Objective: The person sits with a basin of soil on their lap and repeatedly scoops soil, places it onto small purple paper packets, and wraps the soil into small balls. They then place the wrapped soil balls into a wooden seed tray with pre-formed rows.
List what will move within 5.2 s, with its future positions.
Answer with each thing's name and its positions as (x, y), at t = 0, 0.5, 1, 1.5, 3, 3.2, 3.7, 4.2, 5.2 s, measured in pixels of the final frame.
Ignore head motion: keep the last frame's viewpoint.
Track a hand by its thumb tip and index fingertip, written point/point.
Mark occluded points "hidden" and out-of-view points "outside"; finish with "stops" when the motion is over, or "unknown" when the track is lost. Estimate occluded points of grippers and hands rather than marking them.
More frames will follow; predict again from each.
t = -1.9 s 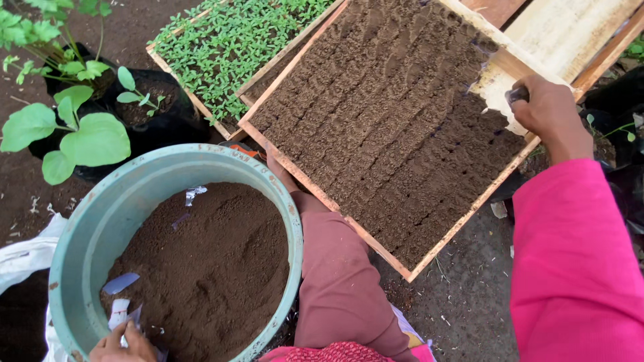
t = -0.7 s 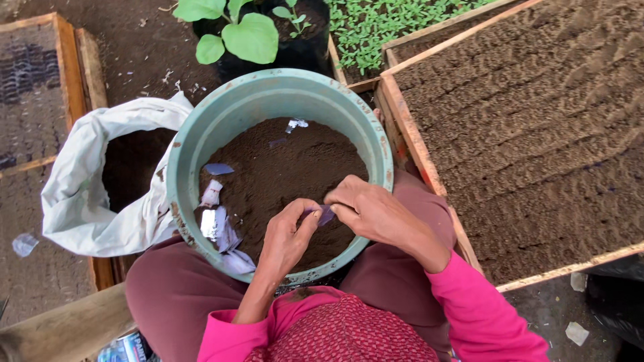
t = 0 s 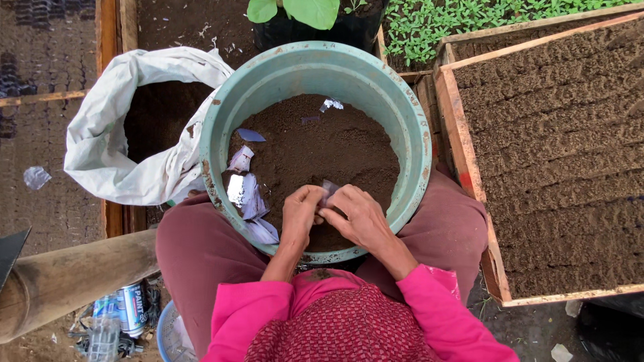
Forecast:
small purple plastic packet: (328, 192) (337, 202) (342, 209) (337, 209) (309, 188) (328, 202) (327, 195) (328, 205) (321, 196)
left hand: (321, 193)/(326, 195) (330, 199)/(335, 198) (340, 203)/(344, 204) (334, 202)/(338, 198) (303, 183)/(307, 179) (323, 196)/(325, 195) (324, 193)/(325, 192) (319, 202)/(317, 197) (308, 186)/(316, 180)
right hand: (324, 211)/(330, 209) (347, 186)/(343, 177) (347, 186)/(348, 196) (347, 186)/(346, 186) (358, 169)/(364, 167) (330, 183)/(342, 181) (339, 151)/(335, 149) (329, 152)/(321, 157) (326, 185)/(321, 182)

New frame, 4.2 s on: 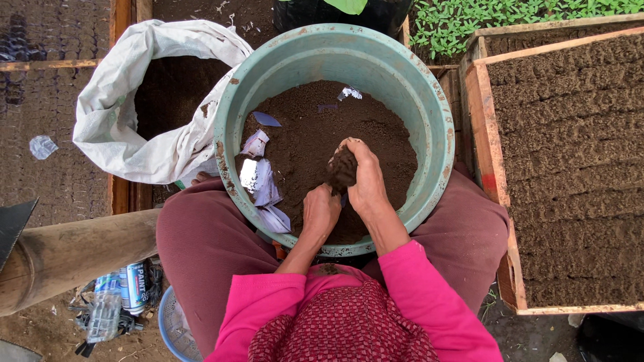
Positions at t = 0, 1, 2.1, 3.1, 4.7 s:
small purple plastic packet: (341, 197) (335, 187) (332, 177) (335, 181) outside
left hand: (332, 193)/(329, 188) (323, 177)/(330, 170) (321, 174)/(324, 164) (327, 176)/(330, 167) unknown
right hand: (348, 142)/(339, 147) (342, 177)/(336, 173) (342, 176)/(336, 161) (348, 173)/(341, 165) outside

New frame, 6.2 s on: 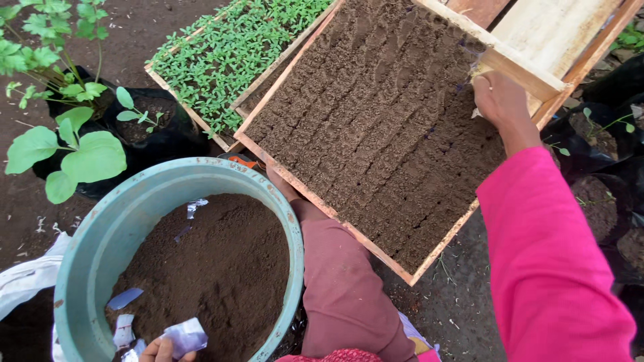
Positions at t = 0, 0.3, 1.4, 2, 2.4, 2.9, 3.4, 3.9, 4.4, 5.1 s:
small purple plastic packet: hidden (207, 324) (218, 309) (207, 307) (207, 307) (205, 305) (198, 307) (211, 307) (224, 309) (231, 302)
bunch of shiny purple packets: (185, 337) (189, 329) (217, 299) (202, 312) (134, 346) (132, 359) stops
left hand: (167, 336)/(178, 338) (168, 335)/(176, 329) (201, 304)/(203, 299) (179, 321)/(179, 317) (139, 357)/(119, 355) (207, 314)/(213, 309) (191, 315)/(195, 307) (202, 313)/(202, 311) (208, 314)/(213, 315) (221, 312)/(221, 307)
right hand: (478, 80)/(481, 97) (461, 93)/(459, 95) (226, 294)/(221, 288) (207, 312)/(224, 307) (209, 315)/(228, 307) (198, 327)/(219, 316) (198, 255)/(204, 253) (210, 264)/(215, 270) (164, 274)/(163, 278) (230, 271)/(237, 265)

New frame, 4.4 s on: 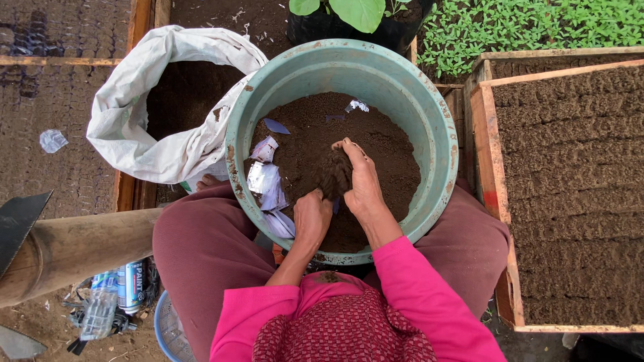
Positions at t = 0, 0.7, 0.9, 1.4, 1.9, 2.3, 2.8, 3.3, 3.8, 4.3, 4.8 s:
small purple plastic packet: (334, 205) (342, 205) (339, 205) (333, 204) (334, 204) (335, 204) (337, 204) (336, 203) (326, 193) (316, 185) (324, 187)
left hand: (322, 198)/(322, 202) (334, 206)/(336, 202) (327, 198)/(327, 197) (324, 197)/(325, 194) (325, 198)/(325, 195) (323, 203)/(323, 193) (319, 196)/(322, 188) (320, 197)/(324, 190) (312, 187)/(317, 179) (308, 183)/(310, 172) (315, 186)/(322, 180)
right hand: (342, 143)/(335, 145) (359, 183)/(362, 183) (345, 200)/(351, 200) (349, 179)/(344, 183) (352, 157)/(343, 165) (338, 179)/(330, 183) (343, 190)/(342, 186) (350, 195)/(351, 187) (343, 179)/(333, 168) (339, 195)/(336, 187) (338, 182)/(330, 174)

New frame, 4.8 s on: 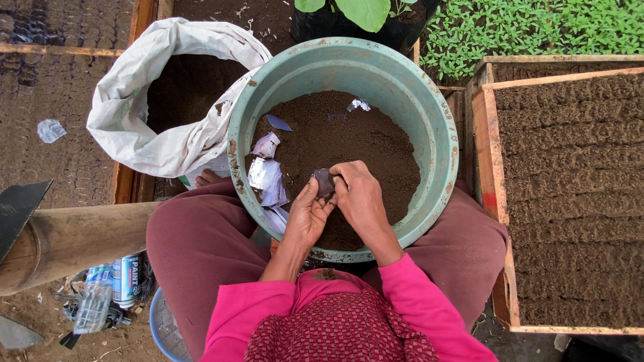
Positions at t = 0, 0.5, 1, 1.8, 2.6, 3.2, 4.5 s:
small purple plastic packet: (324, 183) (342, 188) (390, 196) hidden hidden hidden hidden
small purple plastic packet: hidden hidden hidden hidden (321, 190) (333, 186) (350, 187)
bunch of shiny purple packets: (264, 174) (264, 174) (265, 163) (241, 162) (316, 182) (336, 194) (252, 169)
left hand: (315, 182)/(321, 176) (333, 192)/(337, 184) (279, 171)/(268, 172) (254, 168)/(245, 170) (302, 174)/(306, 172) (333, 186)/(332, 182) (300, 179)/(296, 167)
right hand: (338, 178)/(330, 169) (334, 184)/(340, 173) (390, 197)/(394, 184) outside (438, 185)/(426, 174) (356, 188)/(347, 184) (349, 195)/(356, 200)

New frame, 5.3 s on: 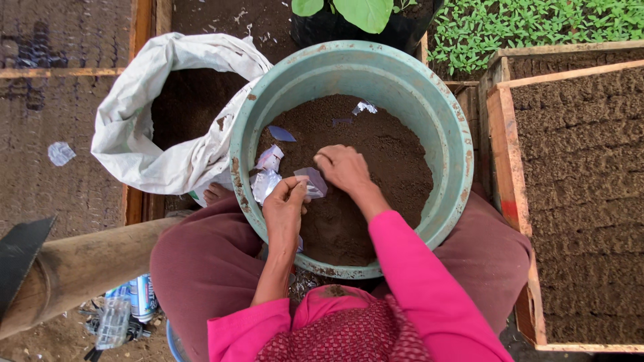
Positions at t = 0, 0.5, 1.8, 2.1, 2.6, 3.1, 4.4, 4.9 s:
small purple plastic packet: (311, 182) (320, 187) (359, 239) (357, 239) (347, 233) (345, 218) (353, 213) (374, 219)
left hand: (300, 187)/(305, 178) (314, 186)/(318, 181) (350, 230)/(344, 219) (348, 230)/(342, 217) (344, 234)/(342, 221) (332, 212)/(336, 201) (345, 214)/(350, 200) (318, 204)/(319, 185)
right hand: (317, 160)/(320, 159) (336, 200)/(333, 194) (378, 179)/(367, 182) (364, 195)/(358, 198) (356, 231)/(357, 224) (360, 215)/(354, 201) (365, 206)/(363, 194) (368, 211)/(371, 204)

